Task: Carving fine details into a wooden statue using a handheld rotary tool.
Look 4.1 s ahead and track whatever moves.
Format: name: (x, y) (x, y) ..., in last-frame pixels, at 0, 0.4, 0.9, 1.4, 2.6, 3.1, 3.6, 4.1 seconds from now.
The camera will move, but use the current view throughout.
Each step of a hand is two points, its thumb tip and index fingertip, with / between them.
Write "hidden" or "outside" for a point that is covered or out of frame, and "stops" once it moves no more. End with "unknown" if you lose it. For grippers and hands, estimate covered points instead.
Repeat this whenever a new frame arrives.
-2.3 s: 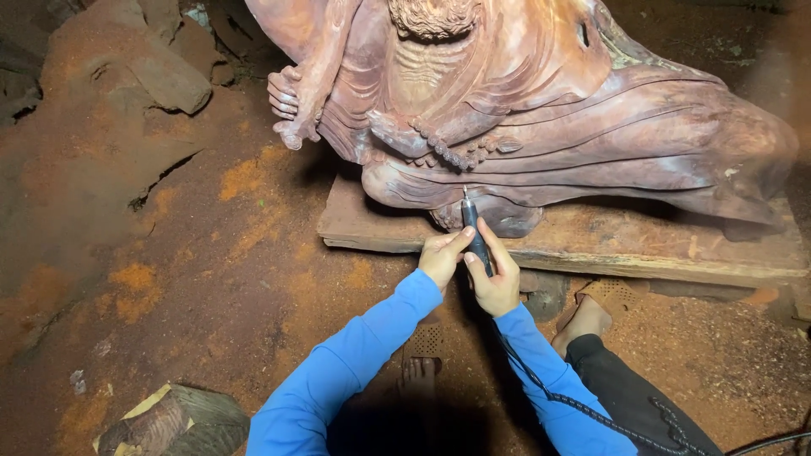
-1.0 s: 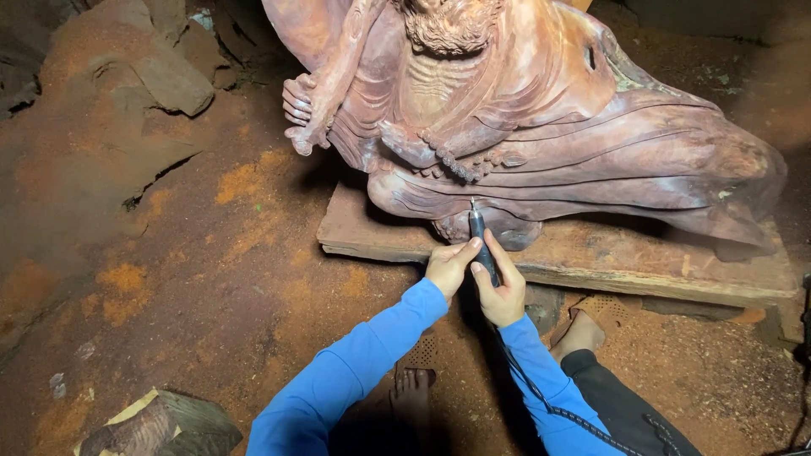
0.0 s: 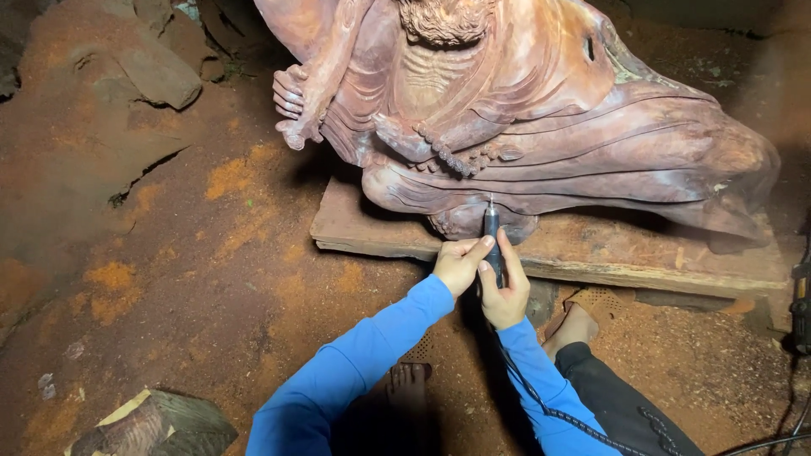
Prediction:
dark corded rotary carving tool: (492, 243) (491, 247) (507, 249) (514, 253) (566, 228) (631, 208) (699, 200) (767, 178)
carved wooden statue of a bearded robed man: (503, 106) (503, 106) (503, 106) (503, 106) (503, 106) (503, 106) (483, 91) (505, 87)
left hand: (492, 242)/(494, 246) (491, 243)/(494, 246) (506, 245)/(509, 251) (519, 252)/(514, 255) (365, 409)/(380, 411) (293, 375)/(306, 364) (322, 131)/(314, 115) (372, 136)/(384, 125)
right hand: (483, 260)/(500, 230) (480, 263)/(495, 232) (498, 266)/(519, 235) (507, 271)/(531, 243) (546, 252)/(568, 233) (591, 234)/(602, 221) (661, 188)/(707, 161) (727, 157)/(744, 145)

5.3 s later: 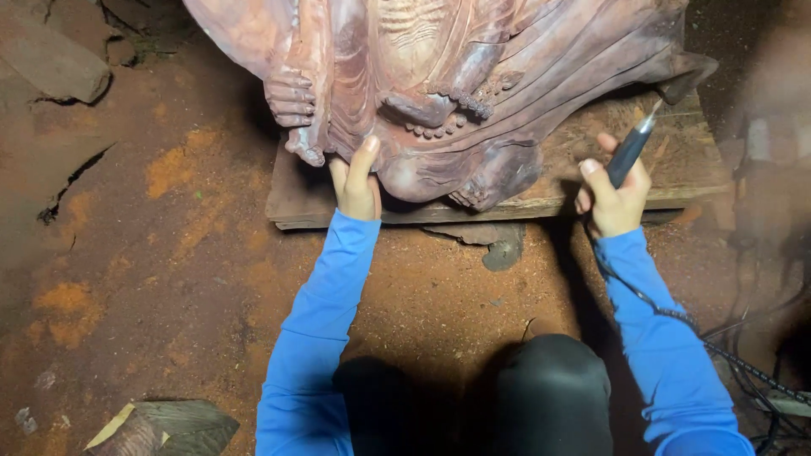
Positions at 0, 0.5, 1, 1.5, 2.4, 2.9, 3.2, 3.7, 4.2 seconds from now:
dark corded rotary carving tool: (625, 158) (562, 209) (521, 238) (397, 272) (374, 249) (374, 247) (375, 245) (375, 250) (406, 291)
carved wooden statue of a bearded robed man: (479, 70) (451, 59) stops
left hand: (380, 142)/(357, 125) (413, 264)/(413, 243) (363, 316)/(369, 305) (383, 251)/(396, 257) (369, 219)/(385, 222) (371, 215)/(387, 218) (373, 213)/(390, 215) (373, 215)/(390, 219) (391, 276)/(416, 249)
right hand: (591, 163)/(608, 137) (547, 218)/(559, 179) (512, 267)/(534, 201) (389, 302)/(404, 238) (359, 272)/(385, 213) (358, 269)/(384, 211) (359, 266)/(389, 208) (357, 270)/(389, 212) (410, 326)/(412, 261)

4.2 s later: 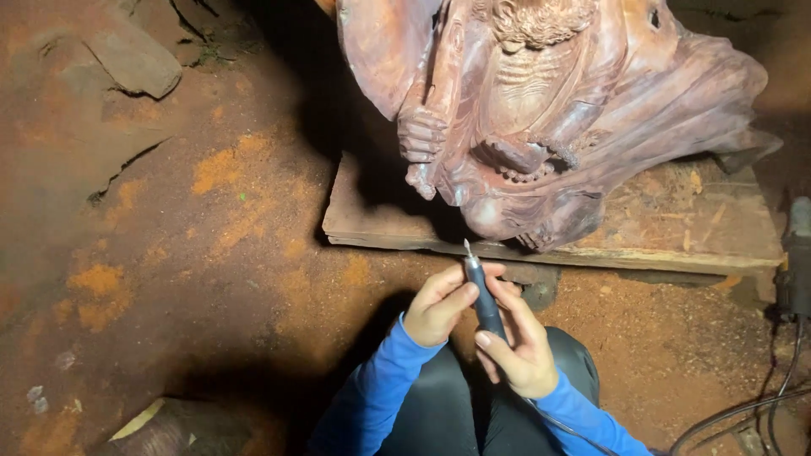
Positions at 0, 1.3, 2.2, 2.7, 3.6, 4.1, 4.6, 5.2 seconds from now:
dark corded rotary carving tool: (485, 308) (520, 222) (522, 232) (509, 237) (530, 235) (540, 228) (519, 240) (480, 248)
left hand: (477, 291)/(500, 269) (488, 173)/(521, 170) (495, 179)/(524, 175) (481, 174)/(519, 175) (498, 180)/(530, 174) (503, 181)/(529, 175) (492, 189)/(527, 188) (483, 213)/(505, 218)
right hand: (482, 342)/(491, 279) (489, 221)/(486, 193) (495, 236)/(496, 205) (483, 232)/(486, 204) (503, 240)/(505, 208) (516, 242)/(517, 206) (491, 243)/(497, 213) (454, 293)/(498, 230)

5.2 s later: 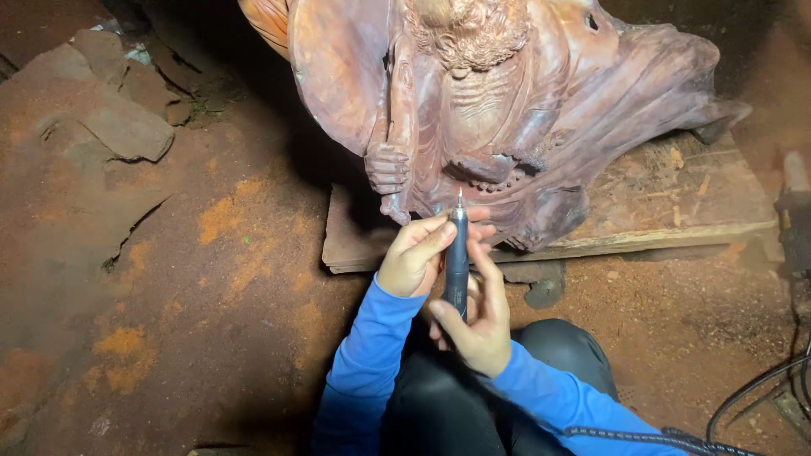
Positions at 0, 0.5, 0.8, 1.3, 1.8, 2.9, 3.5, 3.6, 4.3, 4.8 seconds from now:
dark corded rotary carving tool: (456, 263) (456, 244) (456, 242) (457, 242) (461, 243) (460, 241) (468, 241) stops
left hand: (453, 229)/(475, 232) (456, 227)/(461, 225) (456, 228)/(460, 222) (457, 228)/(461, 220) (463, 229)/(468, 221) (460, 237)/(452, 225) stops
right hand: (438, 309)/(473, 243) (437, 268)/(479, 224) (433, 268)/(477, 224) (435, 266)/(478, 224) (440, 267)/(488, 227) (442, 264)/(484, 223) (444, 263)/(489, 225) (444, 263)/(487, 223) (447, 265)/(486, 221) (451, 265)/(489, 221)

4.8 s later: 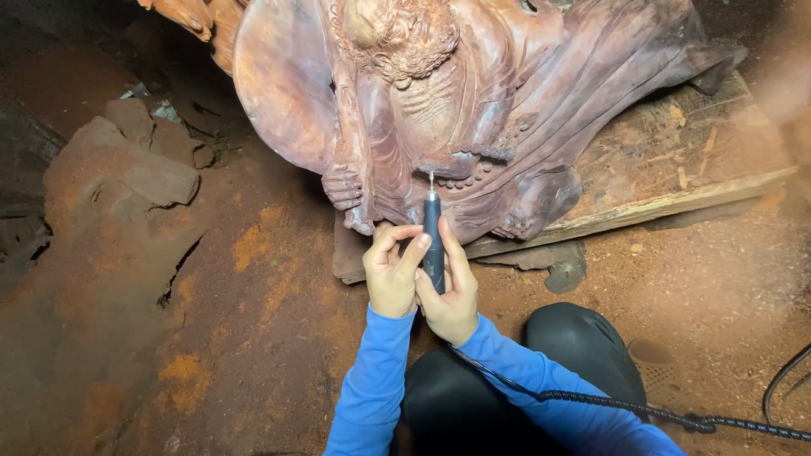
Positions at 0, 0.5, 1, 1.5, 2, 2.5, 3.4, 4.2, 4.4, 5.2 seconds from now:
dark corded rotary carving tool: (433, 243) (443, 242) (438, 242) (528, 265) (564, 228) (541, 158) (532, 135) (513, 136) (510, 144) (484, 224)
left hand: (430, 238)/(422, 229) (443, 239)/(433, 227) (437, 240)/(428, 231) (498, 261)/(506, 235) (521, 214)/(535, 197) (496, 172)/(488, 152) (482, 158)/(481, 142) (465, 160)/(467, 143) (460, 164)/(466, 148) (435, 201)/(450, 177)
right hand: (417, 270)/(445, 221) (426, 268)/(460, 218) (425, 270)/(454, 218) (526, 294)/(512, 244) (617, 215)/(565, 211) (532, 164)/(504, 154) (524, 135)/(498, 131) (505, 139)/(480, 131) (504, 146)/(479, 136) (488, 251)/(481, 213)

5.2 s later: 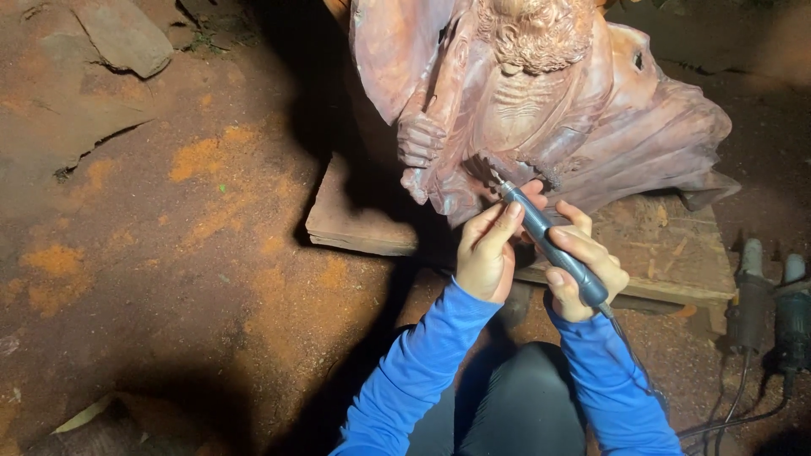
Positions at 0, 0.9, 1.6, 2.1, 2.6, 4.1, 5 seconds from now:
dark corded rotary carving tool: (554, 244) (468, 235) (472, 226) (478, 227) (482, 227) (477, 233) (477, 236)
left hand: (520, 204)/(534, 189) (480, 204)/(483, 225) (486, 200)/(489, 233) (473, 208)/(480, 233) (475, 211)/(482, 236) (470, 239)/(471, 221) (470, 244)/(470, 224)
right hand: (548, 270)/(553, 233) (451, 263)/(486, 210) (452, 247)/(500, 196) (456, 253)/(504, 201) (460, 255)/(508, 204) (454, 258)/(500, 214) (450, 258)/(500, 221)

